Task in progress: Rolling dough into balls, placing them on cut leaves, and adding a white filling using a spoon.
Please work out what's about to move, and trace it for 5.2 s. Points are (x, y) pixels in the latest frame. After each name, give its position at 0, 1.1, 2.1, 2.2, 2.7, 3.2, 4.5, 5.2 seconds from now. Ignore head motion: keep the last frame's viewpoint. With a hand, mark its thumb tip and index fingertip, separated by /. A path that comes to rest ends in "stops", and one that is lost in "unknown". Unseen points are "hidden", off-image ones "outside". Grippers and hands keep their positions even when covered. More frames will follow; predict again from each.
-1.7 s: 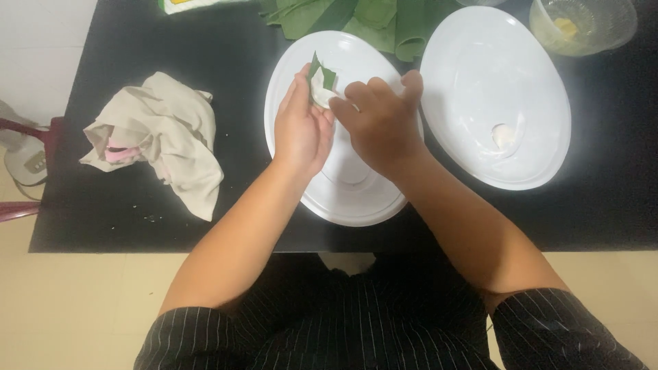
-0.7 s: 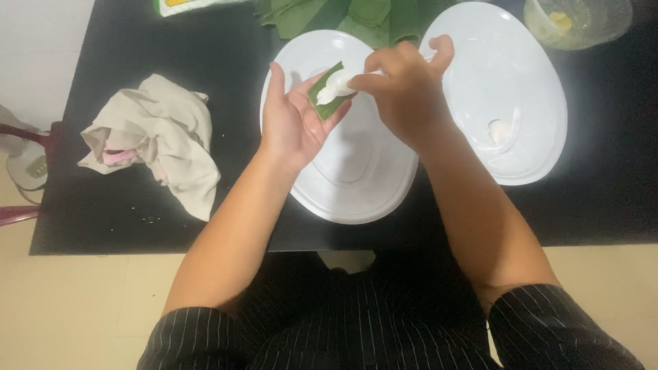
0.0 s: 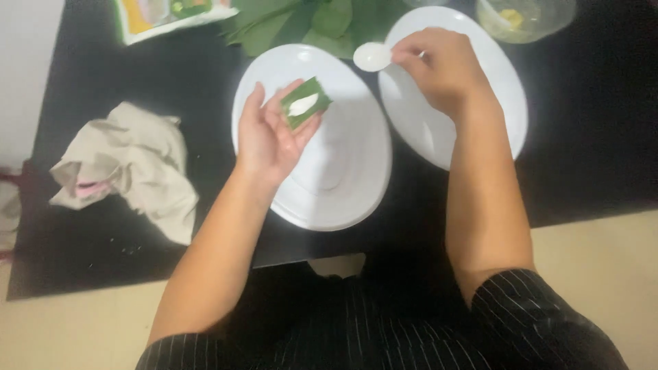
small banana leaf piece with white dough: (304, 104) (308, 106) (294, 112) (294, 113) (294, 113) (294, 113) (311, 92) (291, 99)
white plastic spoon: (389, 56) (441, 119) stops
white plastic spoon: (490, 10) (486, 1) outside outside outside outside (374, 33) (318, 94)
left hand: (263, 85)/(302, 80) (264, 84)/(304, 89) (247, 89)/(288, 95) (248, 89)/(289, 95) (247, 90)/(291, 97) (246, 89)/(291, 96) (293, 86)/(309, 78) (264, 98)/(283, 89)
right hand: (398, 57)/(394, 63) (469, 18)/outside outside outside outside/(530, 2) outside (424, 23)/(401, 26) (352, 85)/(340, 95)

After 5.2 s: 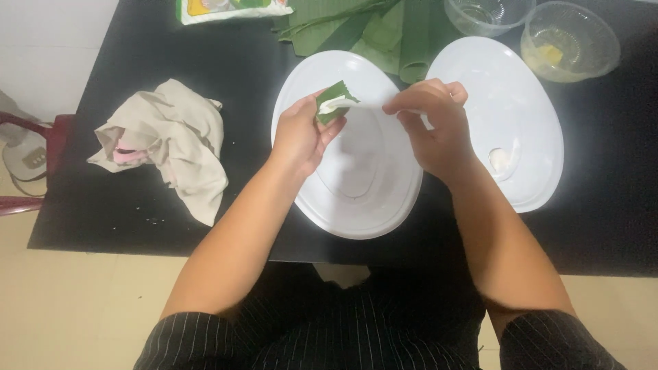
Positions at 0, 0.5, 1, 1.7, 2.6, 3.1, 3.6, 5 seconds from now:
small banana leaf piece with white dough: (334, 104) (336, 104) (336, 104) (338, 105) (341, 106) (342, 109) (346, 116) (368, 123)
white plastic spoon: (376, 106) (375, 107) (376, 108) (379, 107) (380, 105) (471, 37) (611, 64) (583, 73)
left hand: (310, 98)/(328, 93) (313, 101)/(333, 94) (315, 99)/(333, 94) (318, 100)/(336, 93) (321, 99)/(340, 92) (322, 98)/(340, 92) (330, 103)/(344, 100) (346, 110)/(369, 113)
right hand: (402, 102)/(390, 109) (398, 103)/(390, 111) (401, 102)/(391, 110) (404, 101)/(395, 108) (409, 105)/(397, 114) (522, 55)/(512, 59) (626, 69)/(621, 62) (391, 113)/(383, 111)

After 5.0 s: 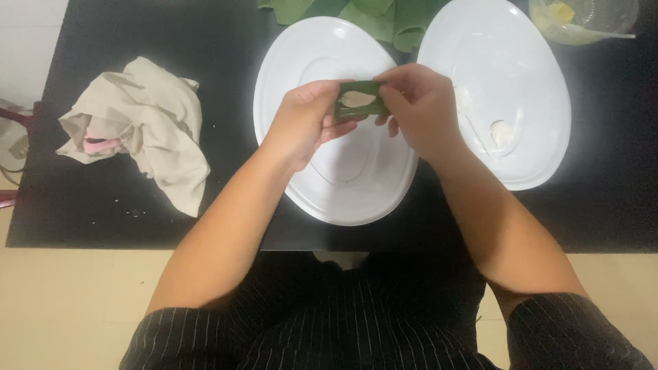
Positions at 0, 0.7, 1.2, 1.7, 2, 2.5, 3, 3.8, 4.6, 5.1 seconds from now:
small banana leaf piece with white dough: (360, 100) (349, 107) (353, 105) (355, 109) (354, 111) (352, 113) (350, 110) (356, 100) (346, 91) (343, 75)
left hand: (335, 86)/(361, 89) (341, 83)/(349, 90) (343, 107)/(351, 90) (349, 112)/(356, 96) (349, 114)/(360, 100) (339, 115)/(356, 103) (344, 111)/(356, 99) (349, 105)/(349, 92) (345, 95)/(327, 67) (346, 84)/(346, 83)
right hand: (385, 88)/(376, 86) (384, 107)/(369, 103) (387, 106)/(369, 106) (374, 111)/(368, 98) (373, 111)/(367, 99) (369, 112)/(361, 104) (366, 117)/(365, 116) (373, 104)/(371, 94) (353, 106)/(356, 93) (345, 97)/(350, 94)

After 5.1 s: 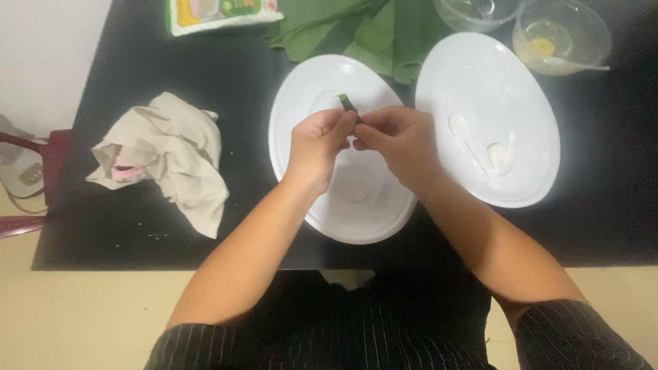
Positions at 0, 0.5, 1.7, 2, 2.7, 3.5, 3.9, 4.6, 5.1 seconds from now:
small banana leaf piece with white dough: (350, 108) (303, 87) (311, 87) (331, 97) (326, 97) (336, 107) (340, 113) (344, 123) (340, 120)
thin leaf strip tie: hidden hidden outside (358, 66) (348, 98) (331, 105) (326, 101) (341, 94) (337, 99)
left hand: (352, 115)/(351, 114) (300, 85)/(309, 87) (307, 85)/(319, 88) (325, 94)/(334, 90) (324, 94)/(330, 90) (333, 104)/(315, 104) (337, 111)/(271, 77) (349, 120)/(338, 96) (341, 111)/(347, 107)
right hand: (352, 127)/(357, 125) (335, 18)/(333, 15) outside (399, 39)/(402, 40) (369, 98)/(375, 105) (343, 122)/(341, 121) (347, 118)/(340, 117) (350, 115)/(344, 113) (353, 110)/(355, 101)

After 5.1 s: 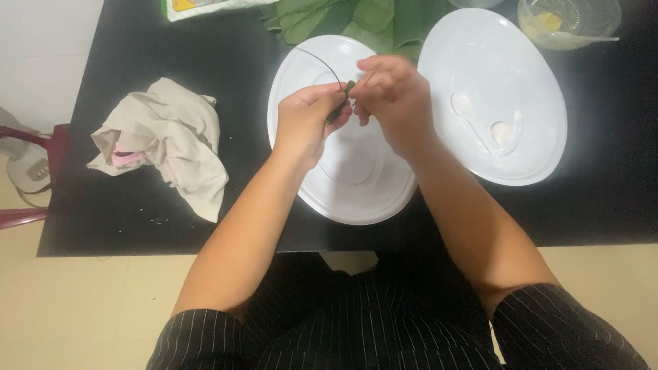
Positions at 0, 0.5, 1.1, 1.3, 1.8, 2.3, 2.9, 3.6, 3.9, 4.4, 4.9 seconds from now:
small banana leaf piece with white dough: (341, 102) (344, 96) (346, 88) (347, 87) (349, 86) (344, 81) (341, 80) (360, 94) (358, 94) (363, 88) (357, 96)
thin leaf strip tie: (337, 79) (355, 98) (359, 91) (358, 91) (355, 86) (350, 85) (347, 88) (362, 91) (360, 99) (368, 91) (360, 90)
left hand: (343, 92)/(348, 88) (345, 107)/(359, 105) (349, 95)/(350, 91) (349, 95)/(348, 90) (350, 94)/(350, 92) (346, 90)/(347, 88) (340, 91)/(345, 86) (351, 99)/(360, 87) (347, 106)/(355, 97) (362, 102)/(364, 94) (352, 93)/(362, 102)
right hand: (354, 90)/(356, 81) (357, 97)/(364, 98) (366, 81)/(381, 78) (365, 82)/(391, 80) (357, 84)/(372, 87) (351, 93)/(353, 85) (353, 96)/(351, 93) (370, 96)/(362, 107) (370, 103)/(366, 115) (369, 99)/(364, 113) (361, 99)/(361, 110)

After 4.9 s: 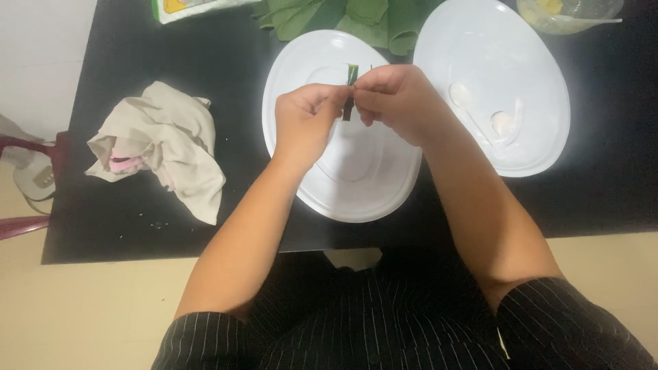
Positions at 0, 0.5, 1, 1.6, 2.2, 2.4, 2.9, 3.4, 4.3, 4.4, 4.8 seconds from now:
small banana leaf piece with white dough: (350, 92) (350, 84) (332, 94) (315, 97) (344, 123) (342, 122) (317, 100) (324, 106) (347, 87) (345, 94) (348, 101)
thin leaf strip tie: (352, 86) (341, 83) (326, 94) (321, 106) (340, 113) (338, 112) (316, 105) (316, 107) (333, 77) (328, 81) (326, 76)
left hand: (343, 89)/(355, 98) (319, 75)/(318, 92) (295, 79)/(310, 87) (286, 78)/(297, 85) (328, 87)/(328, 97) (328, 90)/(323, 98) (286, 73)/(289, 86) (296, 75)/(298, 89) (332, 88)/(340, 92) (331, 91)/(340, 92) (341, 87)/(343, 95)
right hand: (354, 95)/(354, 106) (354, 90)/(347, 90) (339, 101)/(335, 99) (336, 106)/(333, 103) (350, 89)/(357, 82) (347, 94)/(357, 93) (321, 111)/(338, 101) (323, 118)/(320, 116) (353, 87)/(353, 99) (346, 95)/(348, 104) (359, 98)/(341, 99)

